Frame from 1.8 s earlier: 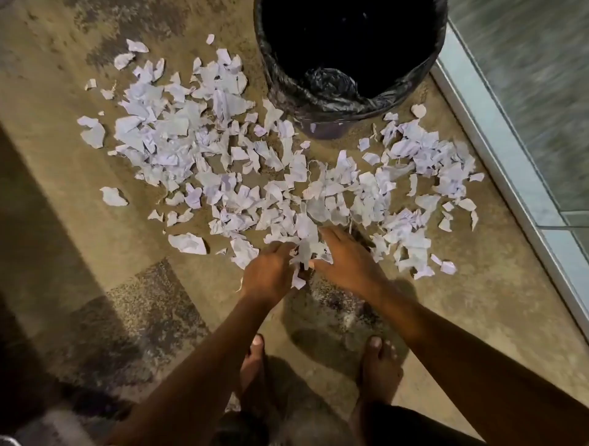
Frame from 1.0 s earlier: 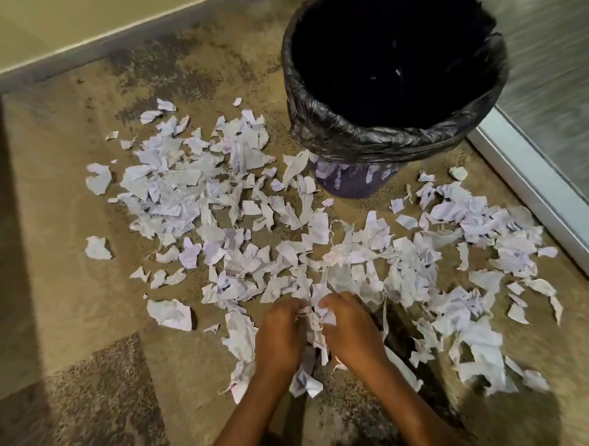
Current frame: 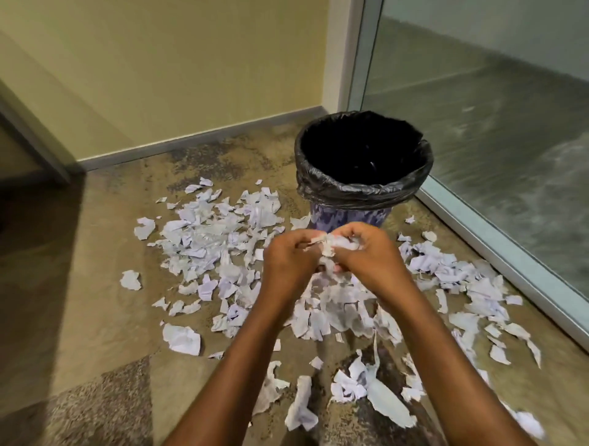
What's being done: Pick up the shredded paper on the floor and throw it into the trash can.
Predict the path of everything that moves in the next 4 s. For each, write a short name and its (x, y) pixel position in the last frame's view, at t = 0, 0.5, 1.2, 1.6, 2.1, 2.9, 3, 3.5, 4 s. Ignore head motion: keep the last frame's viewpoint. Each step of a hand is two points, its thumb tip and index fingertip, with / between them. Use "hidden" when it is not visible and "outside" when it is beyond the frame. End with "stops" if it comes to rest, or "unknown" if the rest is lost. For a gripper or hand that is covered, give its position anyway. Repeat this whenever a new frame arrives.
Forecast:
handful of torn white paper: (329, 246) (372, 137) hidden hidden hidden hidden hidden hidden hidden
handful of torn white paper: (359, 384) (359, 384) (359, 384) (359, 384) (360, 385) (352, 377) (349, 370) (336, 376) (341, 358)
left hand: (318, 246)/(328, 237) (370, 131)/(371, 118) (360, 169)/(368, 161) (346, 335)/(339, 319) (305, 429)/(318, 368) (317, 362)/(319, 352) (312, 363)/(316, 357) (322, 380)/(326, 369) (333, 367)/(335, 355)
right hand: (333, 252)/(330, 242) (373, 130)/(380, 117) (382, 167)/(384, 163) (380, 309)/(379, 303) (381, 411)/(377, 346) (378, 388)/(371, 367) (373, 390)/(369, 362) (345, 400)/(341, 362) (349, 376)/(349, 349)

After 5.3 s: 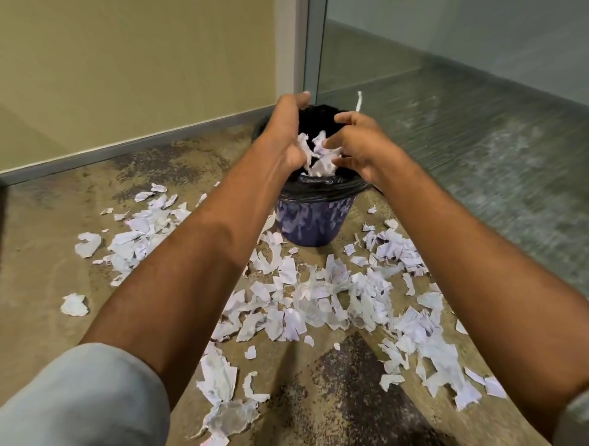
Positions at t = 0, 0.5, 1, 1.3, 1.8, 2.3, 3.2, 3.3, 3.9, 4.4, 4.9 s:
handful of torn white paper: hidden hidden hidden (363, 351) (363, 351) (363, 351) (328, 343) (324, 341) (315, 354) (335, 324) (350, 172)
left hand: (314, 110)/(317, 123) (329, 131)/(336, 130) (349, 281)/(353, 276) (345, 340)/(351, 335) (335, 347)/(339, 354) (316, 340)/(315, 346) (292, 324)/(294, 294) (294, 324)/(294, 296) (298, 329)/(296, 322) (313, 283)/(314, 278) (329, 175)/(330, 169)
right hand: (325, 148)/(330, 122) (349, 156)/(348, 149) (376, 301)/(377, 291) (390, 366)/(385, 338) (389, 385)/(381, 344) (358, 369)/(354, 348) (328, 339)/(326, 303) (323, 337)/(322, 300) (310, 336)/(307, 318) (321, 296)/(323, 275) (339, 184)/(347, 163)

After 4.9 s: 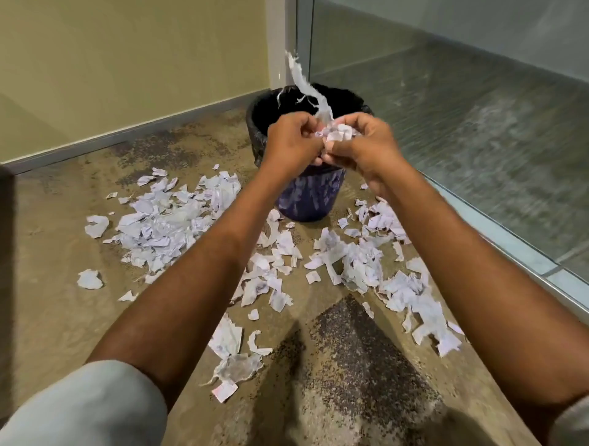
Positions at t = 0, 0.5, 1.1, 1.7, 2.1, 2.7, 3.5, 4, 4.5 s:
handful of torn white paper: (329, 129) (311, 111) hidden hidden hidden hidden hidden hidden hidden
handful of torn white paper: (419, 308) (419, 308) (419, 308) (419, 308) (419, 308) (419, 308) (402, 295) (383, 291) (389, 209)
left hand: (318, 145)/(319, 139) (308, 118)/(311, 106) (340, 147)/(354, 146) (369, 309)/(378, 305) (373, 299)/(373, 302) (353, 284)/(361, 288) (371, 292)/(376, 291) (375, 293)/(379, 287) (378, 213)/(383, 211)
right hand: (326, 151)/(333, 132) (325, 127)/(326, 106) (360, 145)/(360, 134) (439, 287)/(438, 275) (470, 331)/(466, 323) (463, 338)/(462, 337) (396, 331)/(410, 300) (381, 311)/(380, 290) (384, 233)/(389, 213)

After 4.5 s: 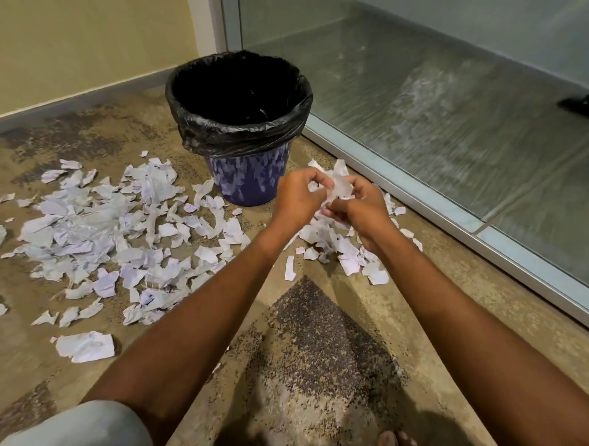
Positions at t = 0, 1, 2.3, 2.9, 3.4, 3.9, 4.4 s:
handful of torn white paper: (333, 185) (234, 77) hidden hidden hidden hidden hidden
left hand: (323, 191)/(327, 188) (234, 88)/(235, 78) (273, 261)/(277, 253) (270, 248)/(272, 228) (278, 248)/(277, 234) (281, 241)/(276, 213) (282, 230)/(276, 224)
right hand: (330, 210)/(333, 190) (238, 99)/(242, 83) (289, 268)/(290, 246) (295, 273)/(290, 275) (309, 264)/(306, 253) (300, 265)/(292, 250) (306, 235)/(300, 235)

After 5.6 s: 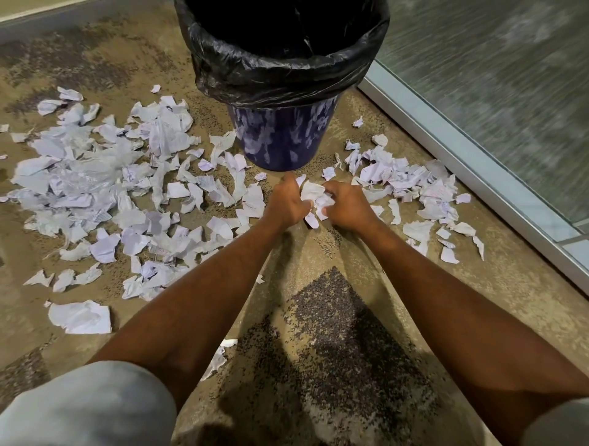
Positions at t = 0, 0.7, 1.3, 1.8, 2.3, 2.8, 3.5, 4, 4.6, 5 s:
handful of torn white paper: (315, 198) (323, 200) (397, 86) outside hidden hidden hidden hidden hidden hidden
handful of torn white paper: hidden hidden (393, 249) (393, 249) (393, 249) (393, 249) (395, 246) (391, 241) (382, 231) (371, 221)
left hand: (311, 201)/(292, 178) (315, 207)/(313, 202) (389, 91)/(376, 91) outside outside (420, 144)/(425, 139) (370, 232)/(378, 202) (356, 215)/(363, 211) (345, 201)/(337, 194) (356, 215)/(352, 215)
right hand: (329, 209)/(321, 198) (325, 220)/(326, 208) (392, 117)/(400, 97) outside outside (463, 146)/(460, 139) (409, 286)/(410, 272) (387, 272)/(410, 231) (383, 257)/(395, 227) (369, 246)/(379, 206)

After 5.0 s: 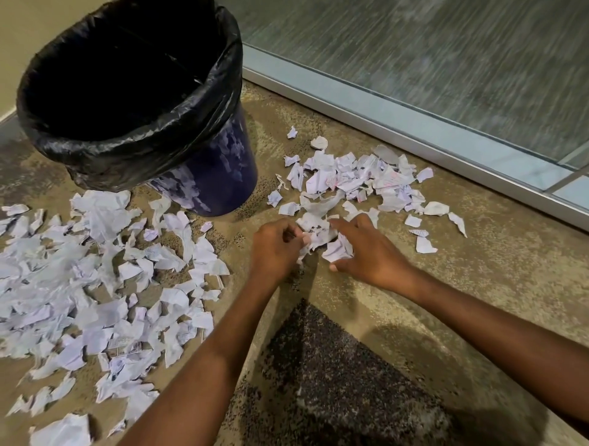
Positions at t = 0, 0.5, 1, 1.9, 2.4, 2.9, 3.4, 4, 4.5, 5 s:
handful of torn white paper: (324, 239) (327, 245) (333, 209) (91, 46) hidden hidden hidden hidden hidden hidden
small bunch of white paper scraps: hidden hidden hidden (293, 287) (293, 287) (321, 260) (315, 256) (297, 217) (273, 199) (277, 199)
small bunch of white paper scraps: hidden hidden hidden (345, 237) (345, 237) (345, 237) (347, 235) (328, 213) (306, 214) (301, 209)
left hand: (307, 237)/(302, 239) (314, 240)/(311, 241) (309, 206)/(306, 206) (50, 10)/(52, 5) outside (345, 273)/(330, 232) (324, 257)/(324, 251) (305, 225)/(296, 202) (281, 205)/(268, 186) (278, 201)/(271, 195)
right hand: (330, 267)/(329, 219) (329, 260)/(330, 241) (325, 229)/(330, 202) (108, 52)/(93, 5) (162, 15)/outside (356, 188)/(354, 180) (345, 248)/(336, 222) (334, 223)/(333, 213) (307, 221)/(307, 209) (284, 237)/(301, 194)

